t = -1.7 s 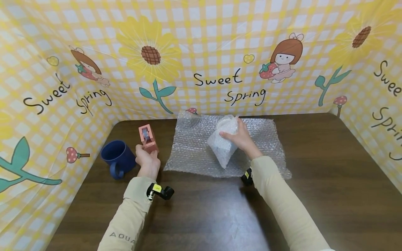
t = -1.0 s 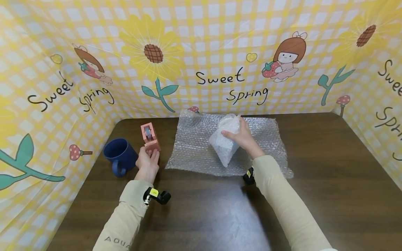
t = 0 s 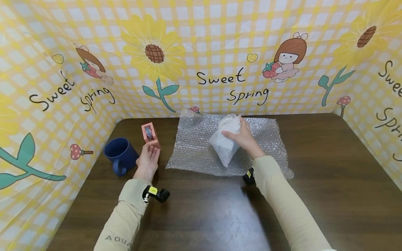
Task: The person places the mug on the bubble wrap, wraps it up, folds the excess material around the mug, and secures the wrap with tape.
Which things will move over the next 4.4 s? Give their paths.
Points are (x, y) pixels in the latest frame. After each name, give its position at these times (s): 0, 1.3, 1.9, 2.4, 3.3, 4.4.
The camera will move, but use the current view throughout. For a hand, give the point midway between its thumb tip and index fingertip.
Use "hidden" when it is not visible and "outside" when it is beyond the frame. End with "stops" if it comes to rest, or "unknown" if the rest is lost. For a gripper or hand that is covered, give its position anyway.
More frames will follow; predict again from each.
left hand: (143, 144) (142, 144) (146, 147) (146, 147) (146, 146) (151, 148)

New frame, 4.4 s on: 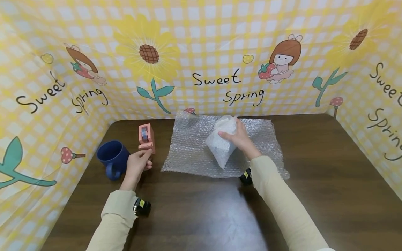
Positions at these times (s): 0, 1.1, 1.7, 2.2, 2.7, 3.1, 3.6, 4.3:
left hand: (146, 150) (217, 124) (221, 122) (220, 123) (221, 123) (220, 122) (217, 125) (218, 127)
right hand: (221, 125) (222, 121) (226, 120) (221, 118) (221, 121) (224, 118) (229, 117) (230, 119)

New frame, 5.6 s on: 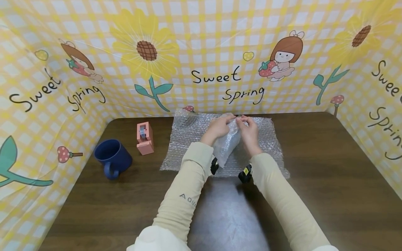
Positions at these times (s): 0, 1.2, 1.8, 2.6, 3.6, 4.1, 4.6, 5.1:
left hand: (224, 121) (222, 124) (221, 123) (226, 123) (215, 125) (214, 126) (212, 130) (210, 131)

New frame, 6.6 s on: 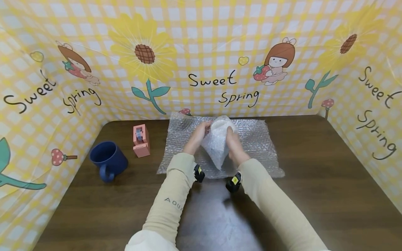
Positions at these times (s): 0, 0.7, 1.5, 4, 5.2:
light-colored mug wrapped in bubble wrap: (217, 141) (220, 136) (288, 135) (305, 147) (305, 147)
left hand: (205, 121) (208, 116) (267, 123) (245, 129) (86, 156)
right hand: (225, 127) (223, 119) (280, 122) (300, 117) (262, 148)

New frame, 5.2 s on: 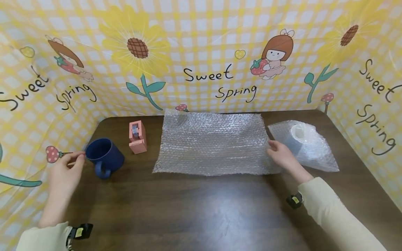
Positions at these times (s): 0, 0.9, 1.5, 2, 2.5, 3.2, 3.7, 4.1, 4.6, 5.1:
dark blue mug: (104, 158) (105, 157) (105, 156) (105, 157) (97, 151) (149, 134) (189, 130) (206, 132) (211, 134) (212, 134)
left hand: (80, 154) (95, 164) (101, 163) (97, 165) (88, 160) (137, 144) (177, 139) (193, 140) (197, 140) (200, 139)
right hand: (260, 145) (262, 153) (259, 155) (261, 155) (259, 155) (259, 155) (259, 156) (258, 156) stops

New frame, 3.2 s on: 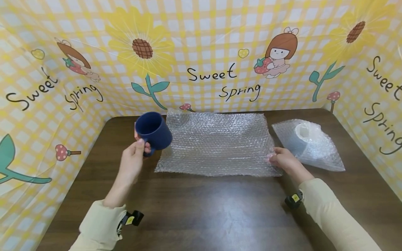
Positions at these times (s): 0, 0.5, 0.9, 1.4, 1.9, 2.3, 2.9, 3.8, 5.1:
dark blue mug: (153, 132) (193, 129) (209, 131) (214, 133) stops
clear bubble wrap sheet: (217, 143) (217, 143) (216, 145) (216, 145) (216, 144) (216, 144) (212, 145) (197, 142) (199, 146)
left hand: (142, 143) (181, 139) (197, 139) (201, 139) (203, 139) (189, 136) (157, 142) (158, 137) (173, 128)
right hand: (263, 154) (263, 155) (262, 155) (262, 155) (260, 153) (260, 150) (254, 133) (218, 123) (217, 135)

